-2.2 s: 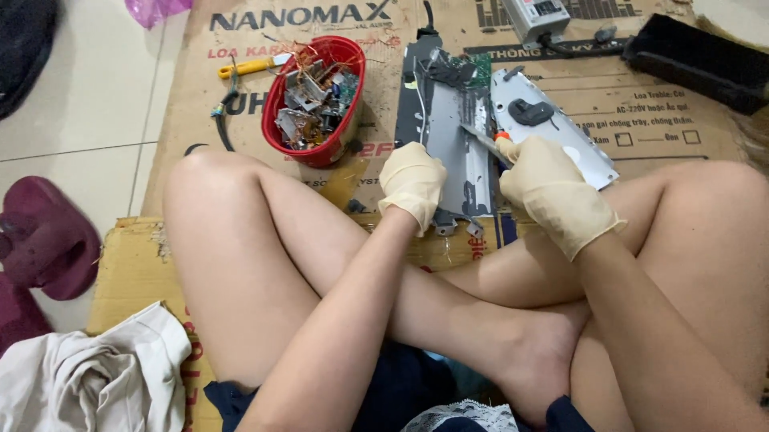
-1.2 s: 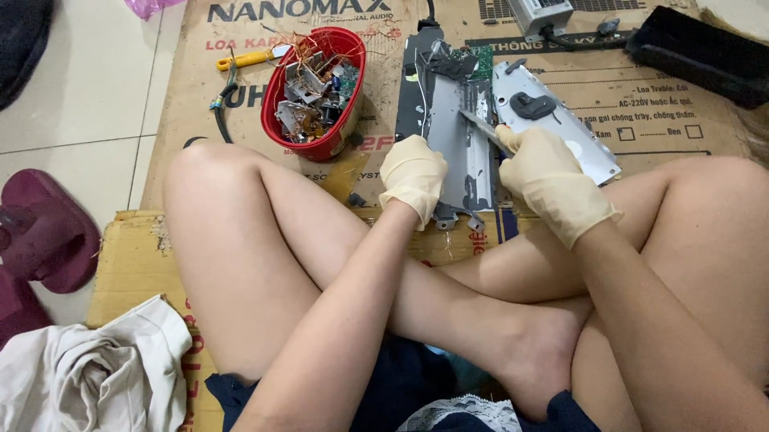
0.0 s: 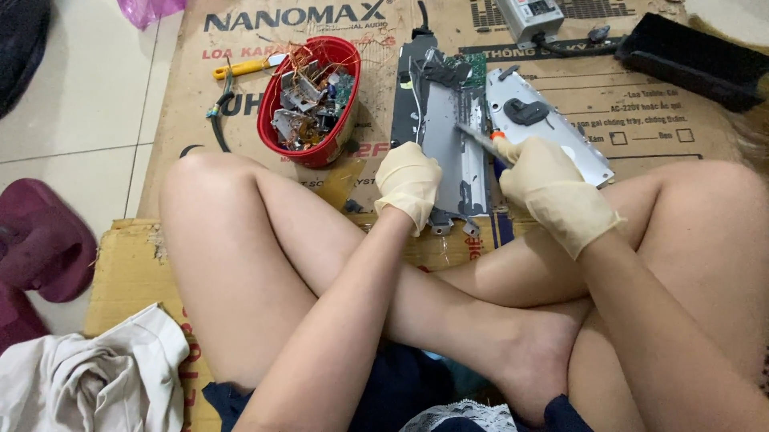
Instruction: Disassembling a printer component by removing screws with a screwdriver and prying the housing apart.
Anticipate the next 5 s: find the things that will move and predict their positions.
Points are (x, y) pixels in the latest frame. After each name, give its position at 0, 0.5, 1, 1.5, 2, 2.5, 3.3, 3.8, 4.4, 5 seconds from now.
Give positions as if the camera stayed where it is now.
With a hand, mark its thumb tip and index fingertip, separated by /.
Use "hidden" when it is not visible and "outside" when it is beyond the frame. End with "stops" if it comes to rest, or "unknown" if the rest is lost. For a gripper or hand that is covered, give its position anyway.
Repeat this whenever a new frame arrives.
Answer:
grey metal housing: (445, 138) (442, 132) (445, 137) (444, 134) (456, 103) (432, 113) (442, 121) (438, 129) stops
knife with grey wrapped handle: (495, 149) (487, 135) (492, 134) (493, 141) (540, 94) (460, 160) (491, 124) (469, 152) (469, 128) (467, 170)
left hand: (432, 160)/(421, 163) (429, 160)/(421, 165) (428, 161)/(420, 165) (433, 160)/(422, 165) (448, 137)/(438, 139) (439, 151)/(430, 154) (437, 150)/(428, 155) (423, 156)/(415, 162) stops
right hand: (507, 176)/(494, 146) (498, 167)/(486, 145) (503, 161)/(492, 136) (504, 165)/(495, 141) (511, 150)/(510, 132) (482, 175)/(476, 147) (467, 181)/(462, 146) (463, 183)/(460, 145) (473, 163)/(470, 130) (464, 202)/(467, 170)

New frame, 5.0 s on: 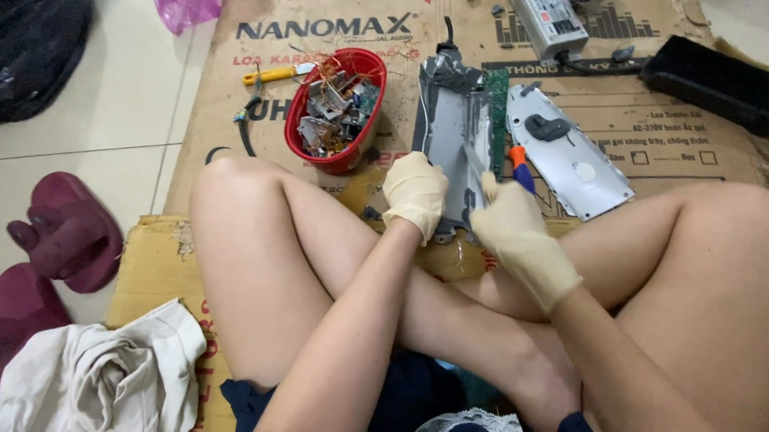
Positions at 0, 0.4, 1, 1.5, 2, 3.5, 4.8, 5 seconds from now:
knife with grey wrapped handle: (481, 178) (481, 140) (502, 167) (509, 173) (505, 185) (475, 167) (563, 129) (567, 134)
orange and blue screwdriver: (517, 157) (517, 157) (517, 157) (517, 157) (517, 157) (517, 157) (533, 137) (514, 163)
right hand: (477, 210)/(480, 178) (474, 174)/(477, 147) (493, 154)/(488, 149) (502, 162)/(498, 166) (499, 169)/(500, 179) (477, 197)/(478, 160) (526, 153)/(538, 154) (520, 172)/(516, 157)

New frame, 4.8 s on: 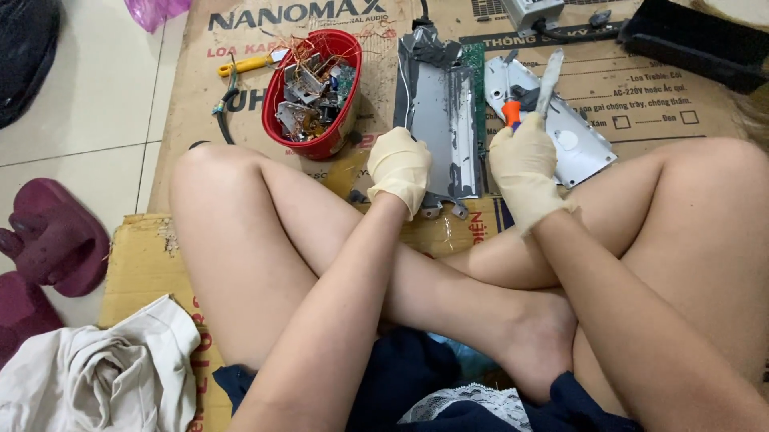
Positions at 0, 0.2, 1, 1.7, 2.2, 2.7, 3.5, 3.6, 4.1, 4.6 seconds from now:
knife with grey wrapped handle: (543, 103) (546, 107) (552, 113) (552, 117) (549, 113) (547, 118) (544, 119) (549, 117) (554, 100) (553, 117)
orange and blue screwdriver: (512, 113) (492, 139) (476, 137) (472, 127) (468, 114) (470, 125) (465, 120) (471, 124) (482, 117) (476, 120)
right hand: (508, 130)/(520, 131) (501, 149)/(497, 134) (477, 142)/(478, 128) (476, 136)/(474, 123) (472, 126)/(469, 112) (474, 137)/(478, 118) (471, 127)/(476, 114) (471, 133)/(475, 119) (480, 125)/(485, 112) (477, 129)/(477, 116)

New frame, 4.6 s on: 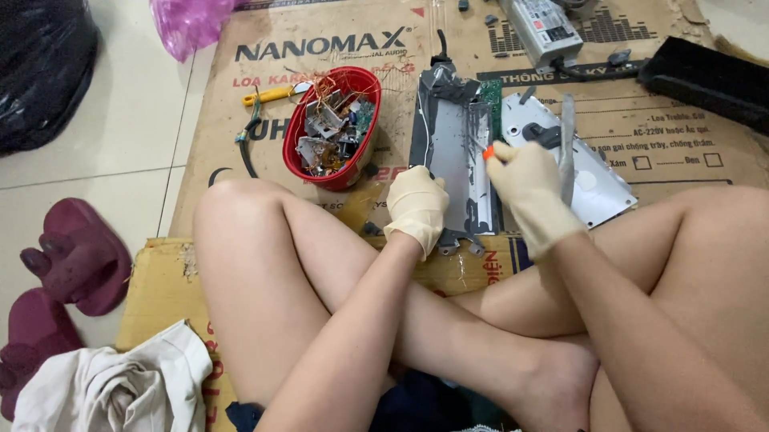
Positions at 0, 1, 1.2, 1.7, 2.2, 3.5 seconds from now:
orange and blue screwdriver: (489, 152) (483, 133) (485, 146) (489, 151) (488, 151) (477, 151)
right hand: (490, 160)/(490, 148) (482, 143)/(485, 132) (479, 152)/(480, 142) (489, 160)/(490, 152) (487, 162)/(488, 151) (478, 156)/(482, 145)

